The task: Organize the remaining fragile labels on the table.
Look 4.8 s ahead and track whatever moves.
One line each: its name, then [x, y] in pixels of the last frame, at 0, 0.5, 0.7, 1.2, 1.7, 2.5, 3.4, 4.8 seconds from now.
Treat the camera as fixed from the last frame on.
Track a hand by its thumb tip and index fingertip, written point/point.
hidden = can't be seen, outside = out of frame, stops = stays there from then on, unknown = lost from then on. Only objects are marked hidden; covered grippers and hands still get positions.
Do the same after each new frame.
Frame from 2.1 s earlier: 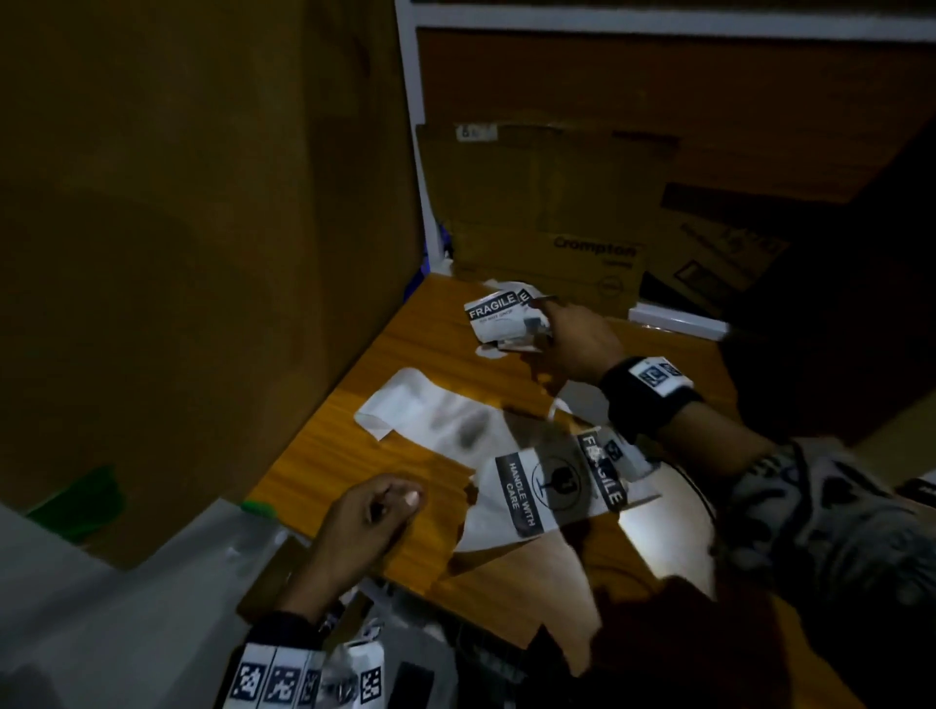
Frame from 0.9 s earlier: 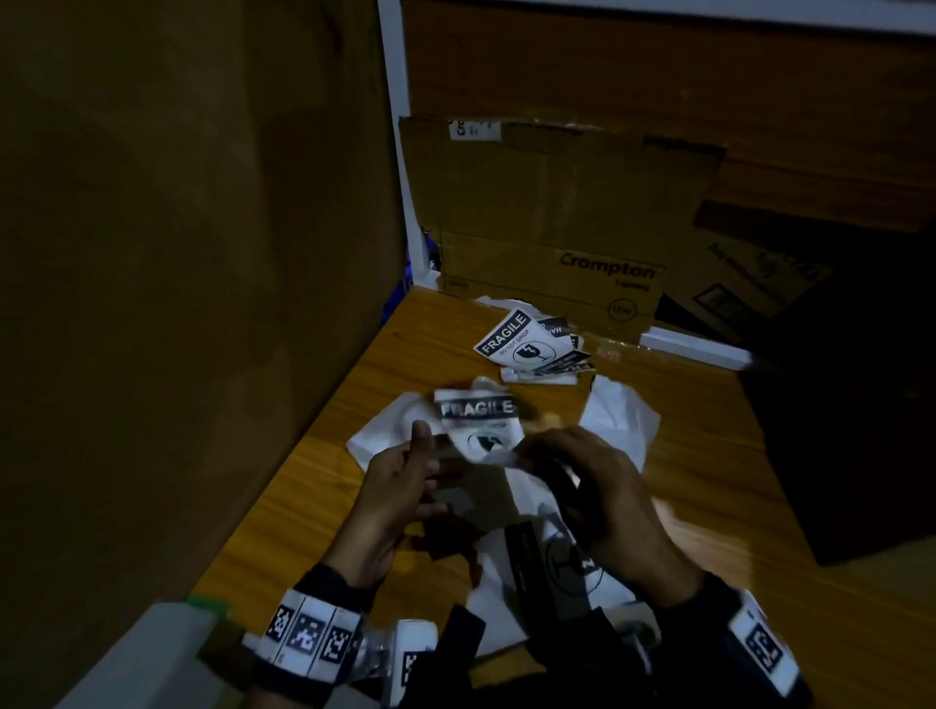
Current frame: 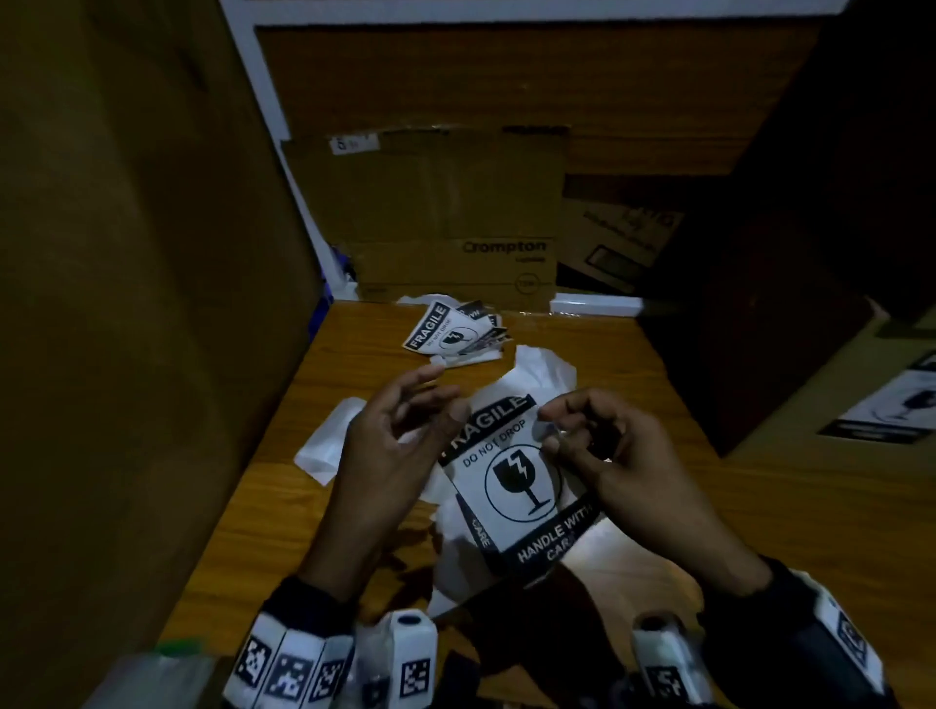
fragile label: [519, 482] [782, 563] outside outside hidden outside outside outside
left hand: [456, 410]/[445, 374] [753, 439]/[755, 446] outside outside outside outside outside outside
right hand: [545, 436]/[542, 420] [852, 606]/[856, 512] outside unknown

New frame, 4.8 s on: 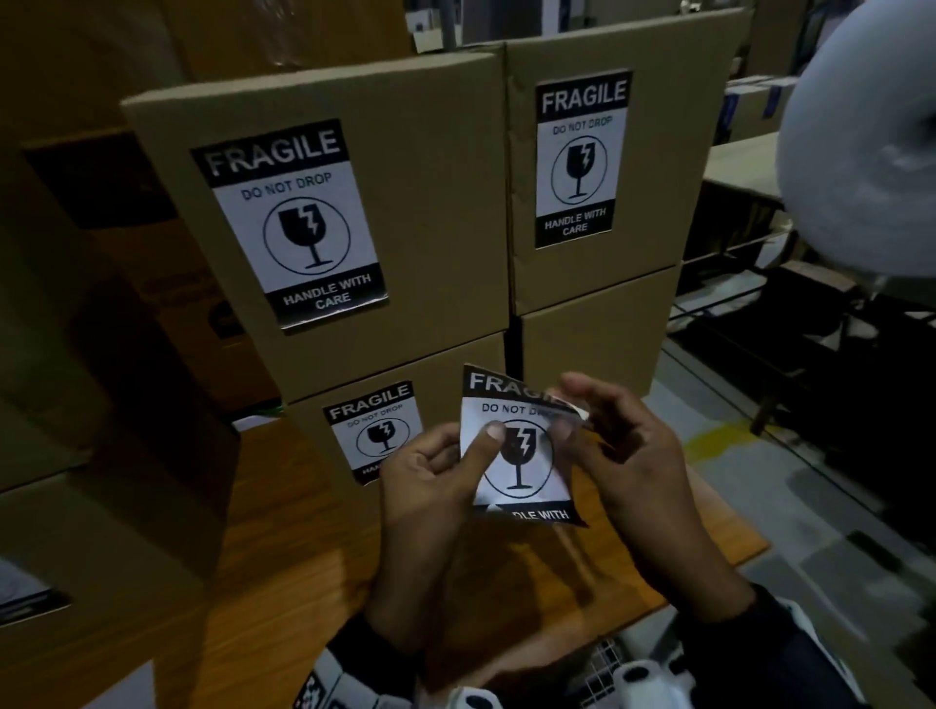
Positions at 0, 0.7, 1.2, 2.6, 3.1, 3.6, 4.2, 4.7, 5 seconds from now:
fragile label: [518, 453] [631, 380] [609, 354] [579, 350] stops
left hand: [496, 438]/[500, 431] [586, 365]/[583, 366] [574, 326]/[565, 335] [545, 328]/[529, 334] [547, 330]/[530, 334] [545, 332]/[530, 337] [542, 332]/[526, 339] [545, 333]/[529, 342] [536, 336]/[519, 349]
right hand: [548, 442]/[564, 381] [641, 335]/[629, 344] [616, 316]/[611, 318] [593, 312]/[600, 320] [592, 319]/[599, 326] [592, 316]/[600, 325] [588, 316]/[597, 324] [586, 318]/[595, 325] [595, 309]/[612, 312]

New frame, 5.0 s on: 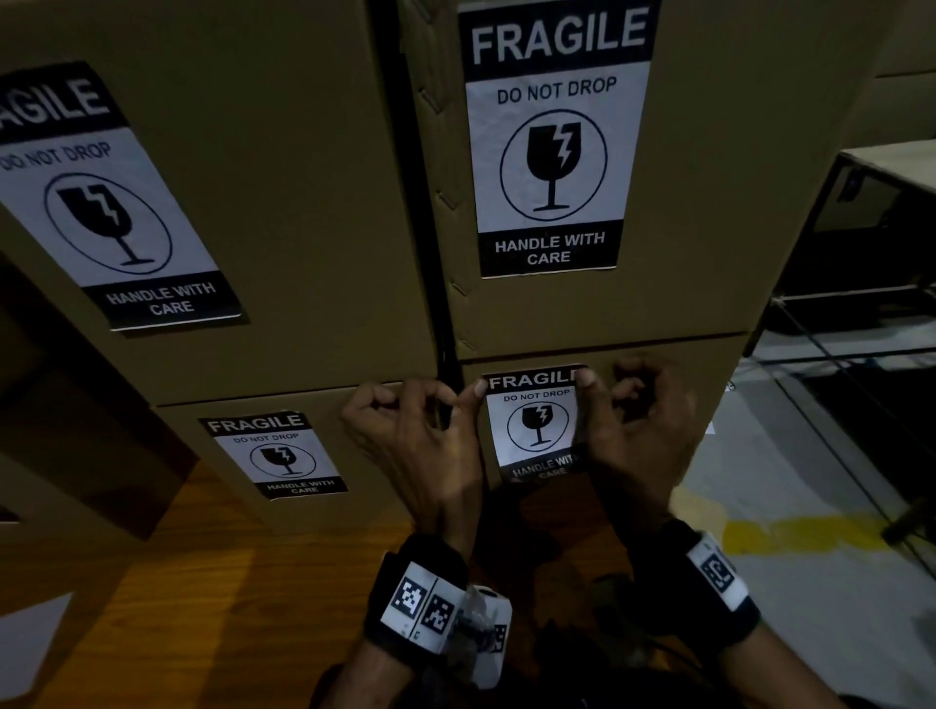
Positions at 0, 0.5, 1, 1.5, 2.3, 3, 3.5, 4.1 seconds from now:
left hand: [491, 388]/[453, 404] [495, 384]/[462, 403] [492, 405]/[450, 405] [478, 415]/[441, 403] [487, 475]/[498, 421] [479, 457]/[483, 381] [484, 436]/[487, 373] [451, 398]/[469, 300]
right hand: [586, 372]/[612, 381] [596, 358]/[627, 402] [529, 447]/[571, 438] [519, 470]/[550, 436] [564, 425]/[612, 407] [595, 362]/[624, 394] [663, 359]/[701, 359] [593, 338]/[678, 256]

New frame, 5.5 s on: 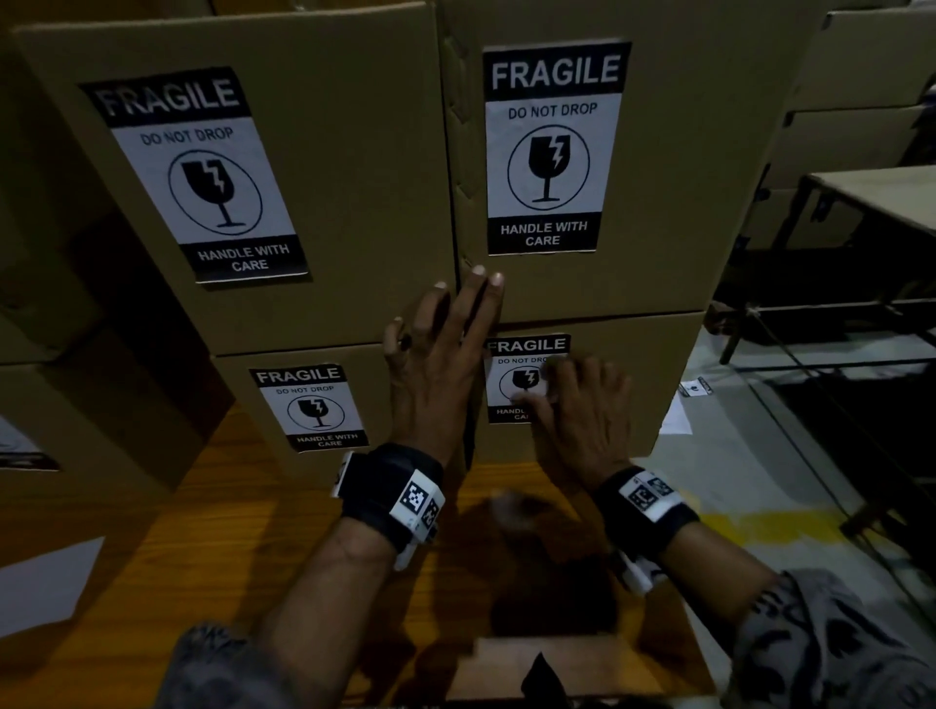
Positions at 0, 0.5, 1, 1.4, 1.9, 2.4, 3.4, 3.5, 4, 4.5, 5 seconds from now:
cardboard box: [278, 190] [278, 190] [278, 190] [285, 181] [295, 188] [302, 190] [265, 201] stops
cardboard box: [344, 412] [344, 412] [344, 412] [312, 414] [302, 415] [318, 414] [324, 419] stops
cardboard box: [607, 161] [607, 161] [607, 161] [607, 161] [607, 161] [607, 161] [607, 161] [607, 161] [570, 182] [542, 176] [529, 175]
cardboard box: [582, 387] [582, 387] [582, 387] [582, 387] [582, 387] [582, 387] [582, 387] [582, 387] [568, 394] [574, 392] [554, 399]
left hand: [472, 353]/[487, 279] [476, 350]/[488, 279] [357, 358]/[322, 325] [228, 369]/[203, 327] [219, 352]/[197, 306] [222, 338]/[196, 289] [406, 338]/[398, 256] [452, 336]/[452, 252] [565, 325]/[555, 245] [581, 332]/[591, 234] [556, 357]/[559, 261]
right hand: [521, 393]/[552, 379] [588, 331]/[605, 368] [451, 380]/[448, 358] [371, 337]/[452, 299] [383, 327]/[459, 307] [398, 309]/[435, 299] [695, 288]/[703, 292] [740, 276]/[722, 288] [717, 259]/[681, 279] [691, 269]/[677, 281] [672, 270]/[644, 281]

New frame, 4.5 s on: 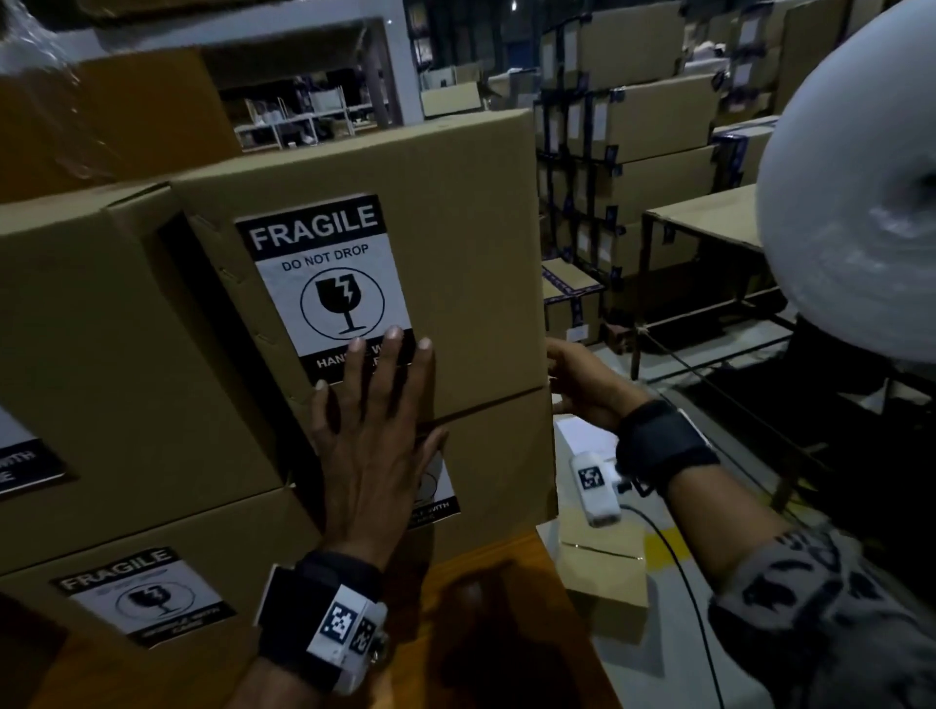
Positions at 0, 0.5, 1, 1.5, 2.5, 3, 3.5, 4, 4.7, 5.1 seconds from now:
cardboard box: [102, 380] [102, 380] [102, 380] [102, 380] [141, 359] [42, 372] [50, 368] [98, 357] [0, 396] [0, 396]
cardboard box: [175, 607] [175, 607] [175, 607] [175, 607] [207, 599] [96, 620] [93, 613] [103, 611] [42, 639] [42, 639]
cardboard box: [388, 278] [369, 283] [401, 273] [422, 276] stops
cardboard box: [461, 482] [444, 494] [456, 488] [442, 487] stops
left hand: [438, 433]/[412, 347] [422, 463]/[389, 378] [437, 456]/[425, 377] [331, 484]/[299, 435] [24, 628]/outside outside outside outside [47, 567]/[45, 546] [302, 453]/[250, 394]
right hand: [529, 346]/[518, 361] [513, 350]/[495, 362] [520, 341]/[503, 367] [541, 419]/[533, 425] [175, 564]/[209, 486] [30, 567]/[63, 523] [16, 560]/[65, 511] outside/[38, 509] [246, 514]/[245, 500] [488, 406]/[549, 363]

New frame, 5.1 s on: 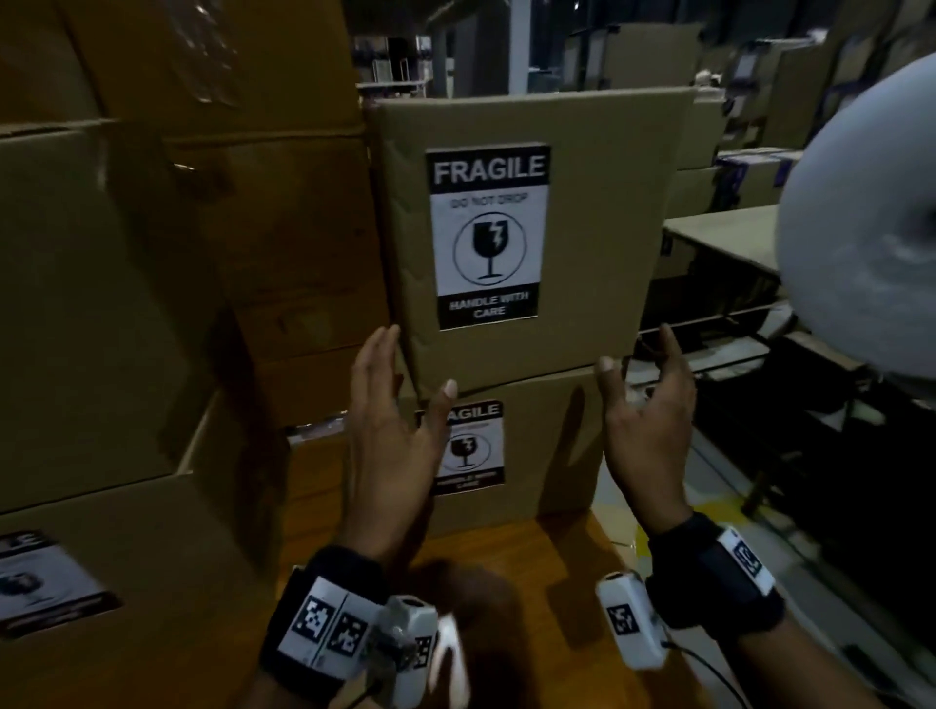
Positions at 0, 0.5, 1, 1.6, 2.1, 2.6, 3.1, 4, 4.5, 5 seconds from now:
cardboard box: [526, 241] [531, 236] [528, 239] [392, 287] [319, 282] [296, 273] [319, 284] stops
cardboard box: [512, 450] [512, 451] [515, 460] [431, 526] [392, 517] [372, 496] [392, 492] stops
left hand: [450, 385]/[397, 326] [472, 370]/[414, 335] [477, 389]/[432, 351] [356, 491]/[262, 424] [254, 539]/[304, 418] [264, 510]/[272, 403] [182, 457]/[48, 401] outside outside outside
right hand: [610, 359]/[662, 327] [609, 340]/[627, 317] [584, 372]/[613, 340] [487, 446]/[523, 378] [434, 474]/[475, 372] [419, 459]/[435, 366] [298, 495]/[304, 373] [78, 507]/[84, 400] [83, 472]/[131, 373] outside

